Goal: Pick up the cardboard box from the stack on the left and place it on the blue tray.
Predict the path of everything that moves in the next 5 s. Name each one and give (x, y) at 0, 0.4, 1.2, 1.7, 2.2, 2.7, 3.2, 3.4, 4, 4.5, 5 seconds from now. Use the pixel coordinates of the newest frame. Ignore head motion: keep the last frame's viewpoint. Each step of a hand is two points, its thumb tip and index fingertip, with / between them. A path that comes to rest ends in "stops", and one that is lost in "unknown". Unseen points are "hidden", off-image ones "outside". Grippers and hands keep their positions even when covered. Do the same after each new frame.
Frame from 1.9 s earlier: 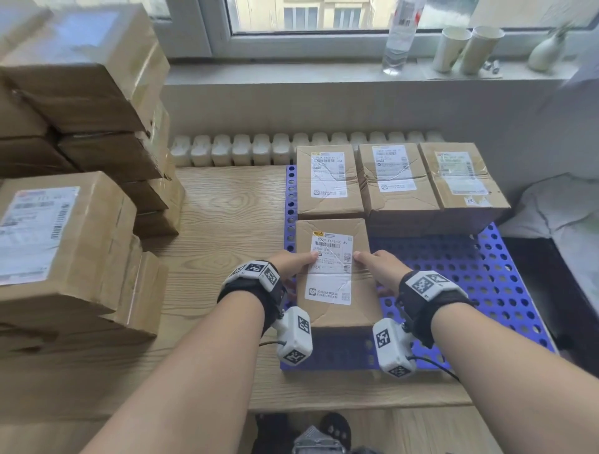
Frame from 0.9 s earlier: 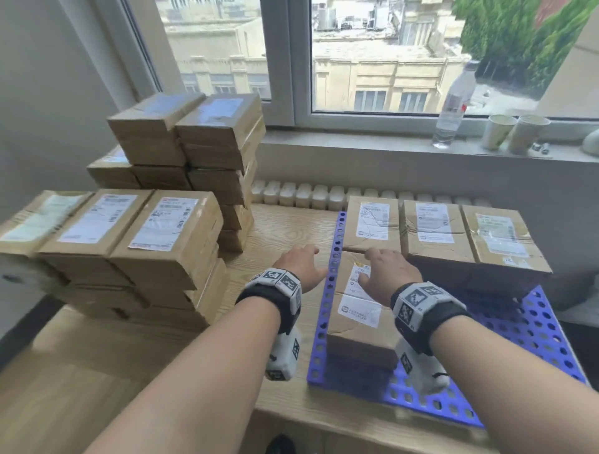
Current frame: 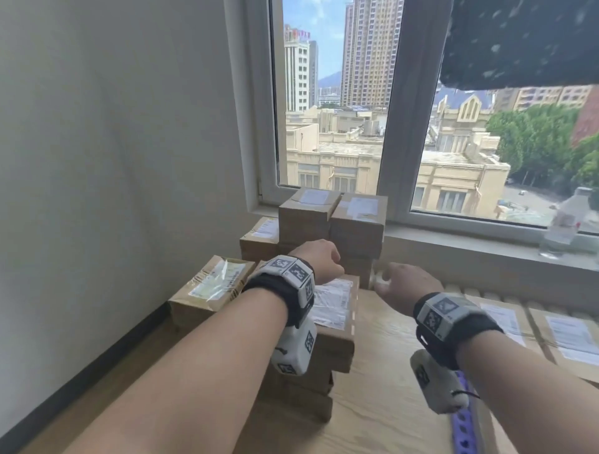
cardboard box with white shipping label: (309, 213) (309, 213) (309, 213) (312, 212) (299, 192) (294, 175) (309, 185) (326, 198) (451, 243) outside outside
left hand: (341, 267)/(340, 257) (286, 248)/(291, 235) (288, 204)/(286, 198) (292, 205)/(289, 216) (280, 201)/(280, 203) (274, 184)/(267, 183) (286, 181)/(284, 194) (305, 197)/(299, 195) (423, 236)/(416, 235) outside/(577, 318) outside
right hand: (376, 281)/(380, 281) (334, 252)/(338, 253) (323, 202)/(332, 204) (316, 205)/(324, 208) (311, 194)/(319, 187) (312, 192)/(314, 184) (329, 206)/(330, 196) (331, 211)/(348, 211) (472, 254)/(484, 261) outside outside

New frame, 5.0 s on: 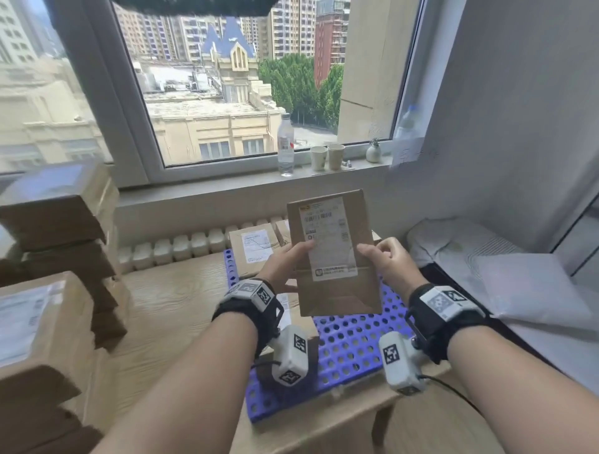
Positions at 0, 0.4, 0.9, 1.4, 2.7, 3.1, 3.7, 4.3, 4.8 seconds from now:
cardboard box with white shipping label: (333, 253) (345, 263) (338, 290) (333, 291) (325, 269) stops
cardboard box with torn label: (61, 204) (61, 204) (61, 204) (61, 204) (61, 204) (61, 204) (61, 204) (63, 198) (74, 201)
left hand: (313, 242)/(315, 250) (313, 242)/(314, 259) (314, 281)/(301, 277) (313, 292)/(295, 270) (239, 287)/(235, 271) (124, 286)/(128, 268) outside outside (26, 194)/(27, 213)
right hand: (353, 246)/(374, 256) (356, 255)/(366, 250) (344, 277)/(351, 281) (343, 288)/(344, 290) (278, 278)/(282, 273) (177, 286)/(189, 280) (45, 246)/(66, 248) (64, 187)/(97, 196) (70, 183)/(98, 197)

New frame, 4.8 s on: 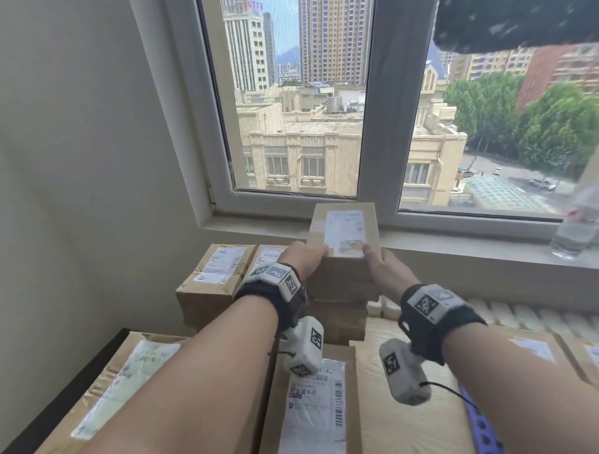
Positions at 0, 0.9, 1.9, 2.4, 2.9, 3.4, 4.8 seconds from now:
cardboard box with torn label: (344, 248) (378, 259) outside outside outside outside outside
left hand: (327, 243)/(315, 256) (337, 257)/(337, 267) outside outside outside outside outside
right hand: (366, 240)/(371, 253) (402, 308)/(423, 285) outside unknown

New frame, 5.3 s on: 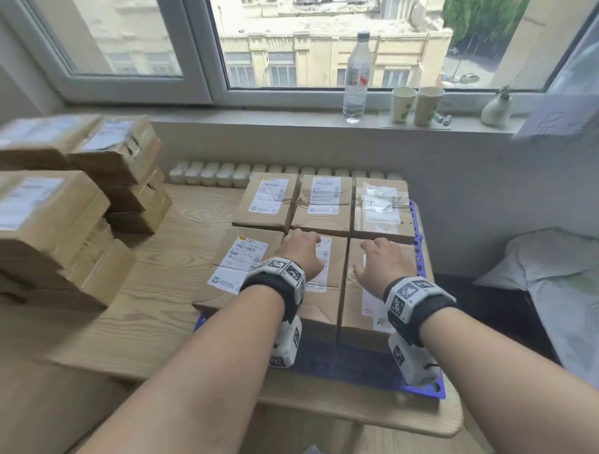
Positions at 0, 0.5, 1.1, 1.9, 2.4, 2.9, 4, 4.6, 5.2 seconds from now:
cardboard box with wrinkled taped label: (42, 215) (42, 215) (42, 215) (48, 213) (52, 215) (57, 210) (202, 203) (257, 164) (266, 180)
left hand: (319, 257)/(317, 237) (194, 257)/(195, 240) outside/(10, 234) (9, 195)/(16, 184) (12, 197)/(21, 186) (5, 188)/(6, 169) (171, 178)/(185, 202) (235, 154)/(243, 167) (254, 167)/(258, 183)
right hand: (356, 260)/(363, 245) (231, 257)/(243, 243) (58, 254)/(85, 240) (38, 200)/(79, 201) (39, 200)/(81, 199) (52, 194)/(93, 192) (190, 182)/(232, 204) (268, 155)/(267, 160) (278, 166)/(276, 173)

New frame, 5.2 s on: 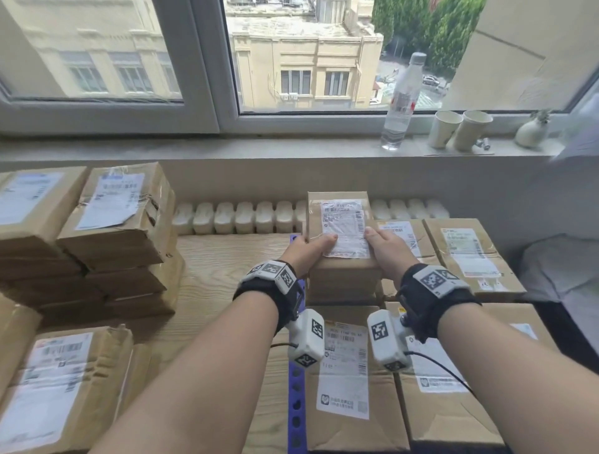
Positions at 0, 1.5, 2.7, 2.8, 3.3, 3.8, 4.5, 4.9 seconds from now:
cardboard box with creased white label: (14, 337) (14, 337) (8, 326) (13, 325) (46, 318) (165, 297) (409, 269) (461, 243)
left hand: (341, 231)/(320, 238) (249, 273)/(229, 252) outside outside outside (26, 293)/(43, 258) (381, 247)/(372, 247) (462, 228)/(432, 224)
right hand: (367, 225)/(360, 232) (283, 285)/(291, 262) outside outside outside/(20, 316) (143, 322)/(168, 292) (449, 292)/(461, 281) (533, 271)/(521, 241)

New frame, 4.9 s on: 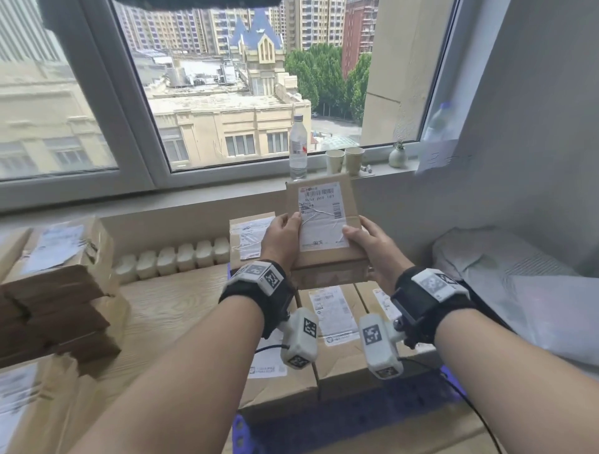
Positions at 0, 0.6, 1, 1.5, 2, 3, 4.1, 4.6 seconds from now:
cardboard box with creased white label: (324, 227) (313, 223) (312, 234) (311, 237) (315, 239) (315, 239) hidden hidden
left hand: (301, 210)/(300, 217) (292, 217)/(282, 205) (297, 229)/(290, 216) (300, 232)/(289, 218) (305, 233)/(295, 218) (235, 306)/(226, 287) outside outside
right hand: (341, 226)/(351, 216) (324, 217)/(330, 223) (324, 232)/(324, 235) (328, 231)/(325, 235) (331, 233)/(335, 221) (266, 300)/(264, 285) outside outside

